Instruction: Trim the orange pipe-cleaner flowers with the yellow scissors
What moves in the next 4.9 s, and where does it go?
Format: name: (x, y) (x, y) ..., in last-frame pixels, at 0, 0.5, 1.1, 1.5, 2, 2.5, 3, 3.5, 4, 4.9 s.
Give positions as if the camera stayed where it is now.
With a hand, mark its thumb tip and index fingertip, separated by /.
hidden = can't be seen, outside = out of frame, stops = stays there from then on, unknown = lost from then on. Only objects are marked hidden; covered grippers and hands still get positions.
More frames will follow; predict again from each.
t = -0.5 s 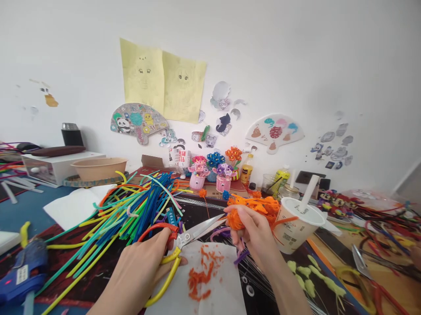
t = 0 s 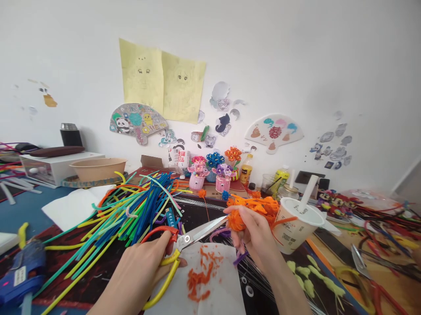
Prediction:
left hand: (175, 257)/(166, 257) (177, 256)/(169, 254) (172, 259)/(168, 254) (170, 250)/(163, 252) (174, 255)/(166, 249) (174, 255)/(167, 251) (175, 256)/(167, 258) (175, 257)/(168, 254) stops
right hand: (239, 207)/(224, 213) (240, 208)/(224, 213) (241, 206)/(227, 212) (240, 207)/(226, 212) (239, 208)/(225, 211) (240, 208)/(225, 212) (241, 207)/(227, 210) (242, 206)/(229, 208) (246, 205)/(232, 205) (247, 206)/(232, 206)

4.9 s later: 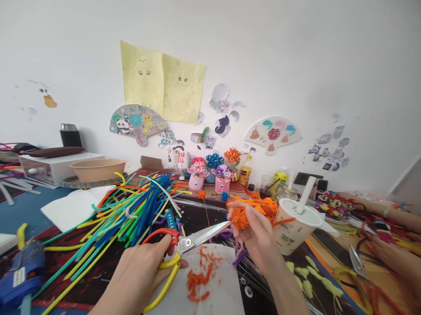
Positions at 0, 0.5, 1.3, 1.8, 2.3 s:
left hand: (177, 259)/(165, 260) (174, 258)/(165, 259) (178, 264)/(170, 262) (180, 267)/(169, 269) (179, 266)/(170, 269)

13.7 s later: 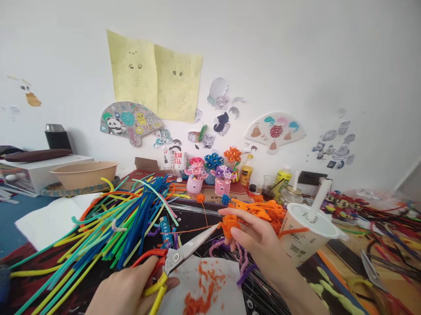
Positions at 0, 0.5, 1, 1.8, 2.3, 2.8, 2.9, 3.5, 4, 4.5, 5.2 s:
scissors with red and yellow handles: hidden hidden (172, 257) (145, 296) outside (107, 294) stops
orange pipe-cleaner flower on a thin stem: (230, 227) (233, 225) (233, 226) (237, 225) (239, 221) (232, 222) (231, 220) (236, 215) (232, 216) (223, 222) (223, 215)
right hand: (228, 227)/(220, 214) (231, 223)/(222, 213) (231, 224)/(222, 214) (235, 222)/(225, 212) (238, 218)/(228, 208) (234, 218)/(223, 213) (234, 218)/(224, 212) (238, 212)/(229, 207) (233, 212)/(225, 209) (226, 214)/(212, 214) (229, 224)/(220, 199)

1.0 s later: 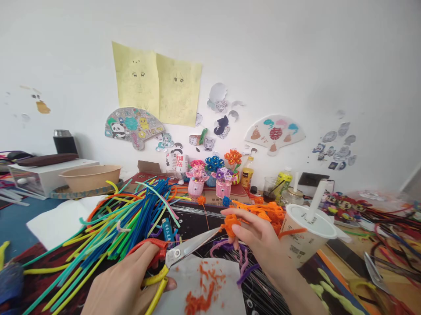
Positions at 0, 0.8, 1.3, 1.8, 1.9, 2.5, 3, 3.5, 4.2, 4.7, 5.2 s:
scissors with red and yellow handles: (174, 255) (148, 293) outside (114, 287) stops
orange pipe-cleaner flower on a thin stem: (232, 226) (235, 225) (237, 222) (230, 222) (230, 221) (234, 215) (230, 216) (222, 222) (222, 216) (224, 221) (225, 218)
right hand: (230, 223)/(222, 215) (233, 222)/(225, 213) (236, 218)/(227, 209) (232, 218)/(223, 214) (232, 218)/(223, 213) (236, 212)/(229, 208) (232, 212)/(224, 210) (225, 215)/(212, 215) (227, 223)/(219, 201) (213, 226)/(214, 229) (216, 223)/(219, 227)

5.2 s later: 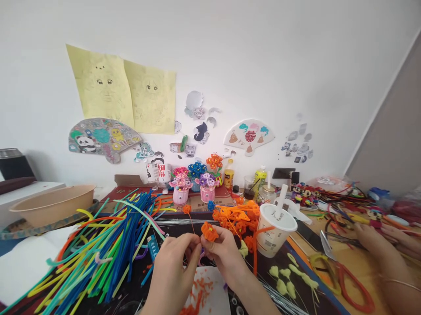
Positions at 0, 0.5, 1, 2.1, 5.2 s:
orange pipe-cleaner flower on a thin stem: (209, 232) (217, 224) (220, 217) (182, 214) (181, 215)
left hand: (199, 247)/(201, 255) (202, 245)/(202, 257) (200, 246)/(198, 255) (193, 228)/(187, 222) unknown
right hand: (200, 241)/(204, 242) (209, 231)/(215, 235) (214, 225)/(217, 231) (212, 230)/(209, 229) (202, 218)/(203, 215)

